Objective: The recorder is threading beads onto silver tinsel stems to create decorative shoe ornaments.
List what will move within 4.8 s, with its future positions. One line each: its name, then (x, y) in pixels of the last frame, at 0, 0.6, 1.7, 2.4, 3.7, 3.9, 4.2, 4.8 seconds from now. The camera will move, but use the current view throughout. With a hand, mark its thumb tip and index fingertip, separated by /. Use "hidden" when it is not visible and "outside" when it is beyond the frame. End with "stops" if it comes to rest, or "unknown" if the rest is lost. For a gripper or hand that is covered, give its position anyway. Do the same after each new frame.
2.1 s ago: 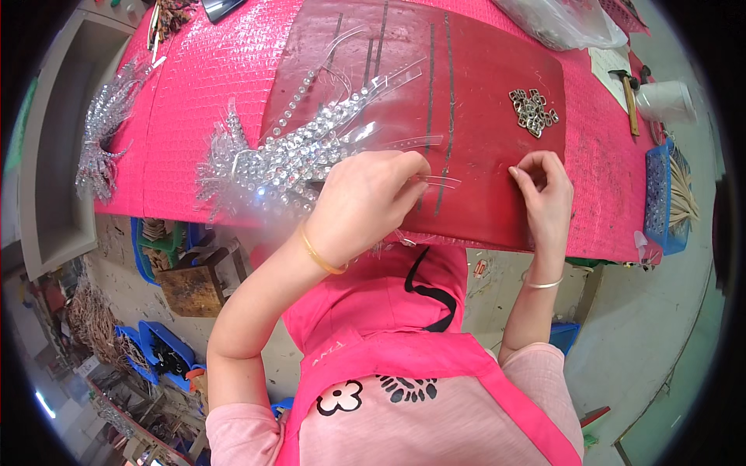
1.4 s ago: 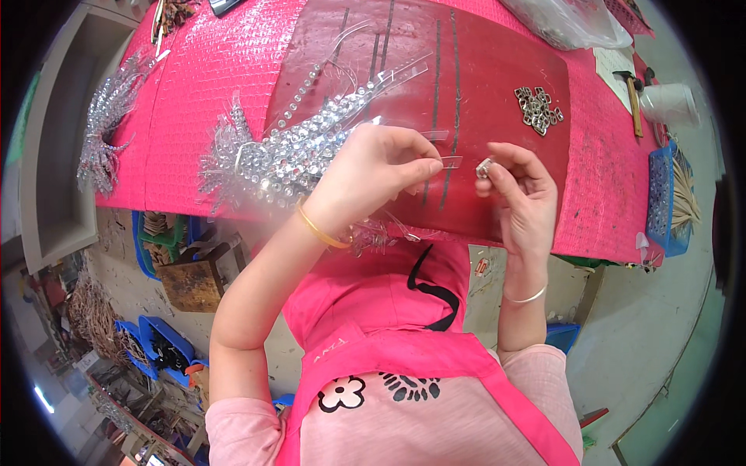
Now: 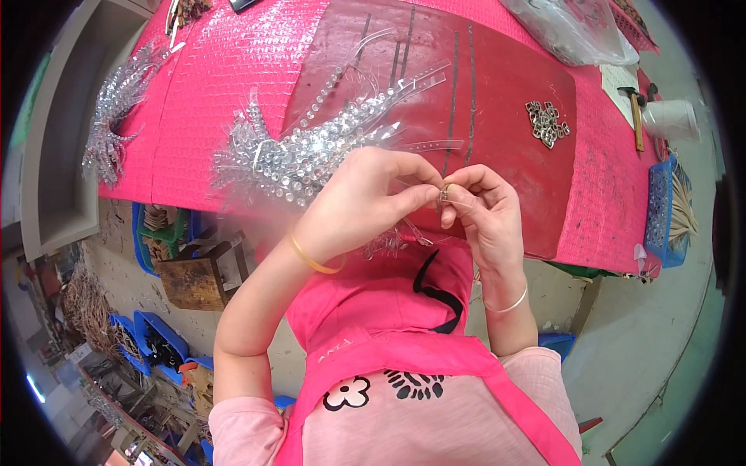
small metal buckle: (444, 195) (420, 193) (410, 191) (419, 178) hidden hidden hidden hidden
clear rhinestone strap: (438, 196) (414, 196) (402, 203) (415, 186) (407, 225) hidden hidden hidden
clear rhinestone strap: (424, 146) (424, 146) (424, 146) (424, 146) (412, 148) (429, 206) (450, 207) (465, 172)
left hand: (431, 198)/(432, 187) (410, 195)/(411, 188) (397, 204)/(407, 202) (407, 194)/(403, 178) (392, 255)/(392, 246) (408, 208)/(410, 200) (419, 204)/(429, 197) (450, 179)/(446, 175)
right hand: (454, 189)/(450, 179) (421, 209)/(422, 171) (421, 196)/(422, 186) (436, 170)/(421, 171) (455, 157)/(462, 150) (462, 212)/(468, 211) (549, 143)/(555, 136) (525, 174)/(520, 171)

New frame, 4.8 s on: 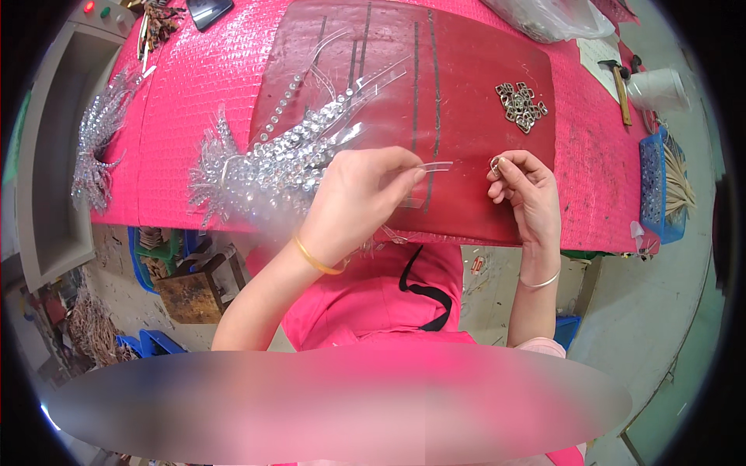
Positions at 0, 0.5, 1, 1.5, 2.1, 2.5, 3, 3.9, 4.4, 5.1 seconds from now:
small metal buckle: (495, 165) (447, 165) (431, 171) (434, 176) (408, 194) (409, 187) (401, 182) (390, 199) (389, 201) (384, 181)
clear rhinestone strap: (430, 167) (431, 171) (424, 173) (428, 177) (399, 196) (397, 199) (391, 202) (381, 208) (378, 206) (385, 194)
left hand: (417, 175)/(415, 171) (420, 171)/(420, 173) (423, 170)/(423, 177) (420, 177)/(422, 179) (392, 192)/(394, 152) (384, 191)/(379, 148) (392, 200)/(395, 191) (373, 220)/(381, 211) (371, 216)/(380, 208) (373, 195)/(374, 180)
right hand: (502, 161)/(496, 159) (455, 157)/(442, 147) (441, 162)/(430, 154) (440, 172)/(429, 160) (421, 183)/(413, 172) (421, 179)/(419, 168) (409, 189)/(410, 173) (404, 198)/(398, 189) (400, 205)/(396, 195) (392, 181)/(384, 184)

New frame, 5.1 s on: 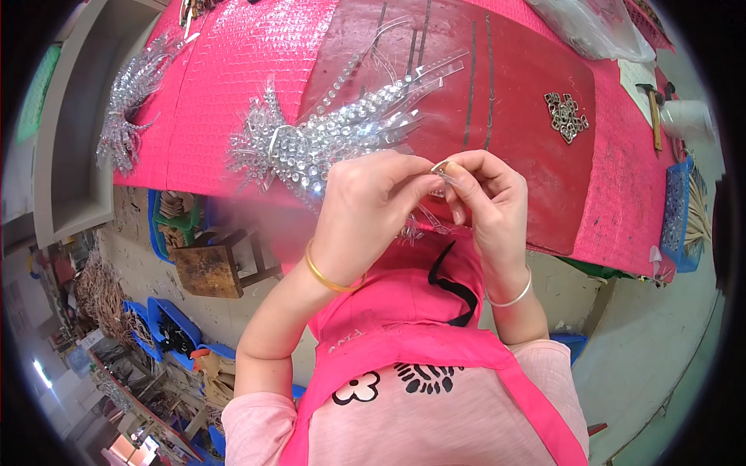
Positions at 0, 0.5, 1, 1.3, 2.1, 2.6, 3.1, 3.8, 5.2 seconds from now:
small metal buckle: (439, 168) (444, 163) (444, 216) hidden hidden hidden hidden hidden hidden
small metal buckle: hidden hidden hidden hidden (529, 164) (526, 174) (489, 178) (476, 187) (449, 168)
clear rhinestone strap: (439, 181) (443, 177) (452, 209) hidden hidden hidden hidden hidden hidden
clear rhinestone strap: hidden hidden hidden (424, 132) (478, 178) (486, 164) (482, 177) (472, 187) (439, 182)
left hand: (428, 180)/(429, 166) (430, 175)/(431, 164) (426, 230)/(429, 220) (414, 230)/(423, 213) (465, 180)/(464, 170) (478, 170)/(479, 168) (479, 174)/(475, 181) (467, 192)/(467, 189) (427, 190)/(430, 187)
right hand: (449, 168)/(439, 171) (455, 166)/(461, 182) (454, 139)/(449, 137) (452, 130)/(448, 120) (536, 174)/(539, 166) (523, 179)/(528, 178) (497, 172)/(485, 161) (489, 180)/(485, 171) (456, 178)/(453, 165)

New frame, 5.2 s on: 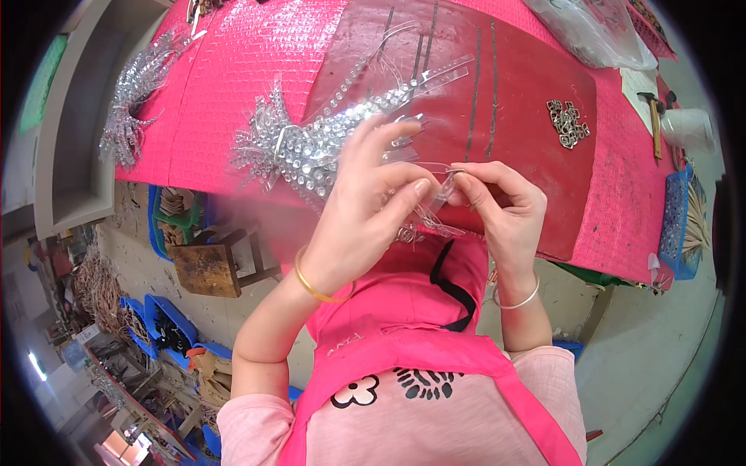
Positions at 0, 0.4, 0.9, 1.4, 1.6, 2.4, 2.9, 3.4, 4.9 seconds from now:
small metal buckle: hidden hidden hidden hidden hidden hidden hidden (568, 132) (508, 168)
clear rhinestone strap: hidden hidden hidden hidden hidden (416, 81) (464, 197) (498, 160) (496, 167)
left hand: (429, 193)/(432, 191) (426, 195)/(424, 192) (431, 183)/(439, 163) (431, 180)/(433, 168) (438, 178)/(437, 170) (410, 267)/(416, 257) (438, 205)/(446, 189) (489, 168)/(490, 172) (488, 165)/(487, 171)
right hand: (458, 182)/(455, 170) (452, 186)/(450, 176) (458, 176)/(451, 172) (474, 171)/(461, 163) (469, 178)/(467, 182) (423, 107)/(413, 95) (523, 181)/(528, 196) (569, 137)/(573, 136) (514, 161)/(503, 147)

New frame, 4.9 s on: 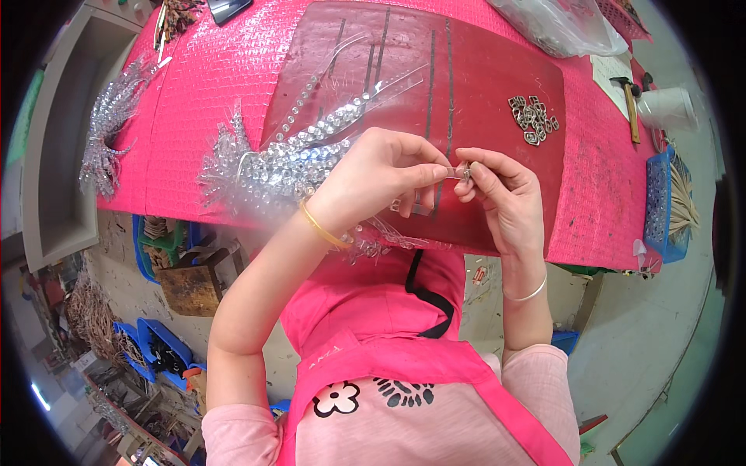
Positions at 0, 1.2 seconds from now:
small metal buckle: (466, 172) (419, 184)
clear rhinestone strap: (452, 174) (412, 189)
left hand: (443, 172)/(444, 179) (408, 196)/(408, 187)
right hand: (472, 165)/(460, 151) (421, 192)/(421, 162)

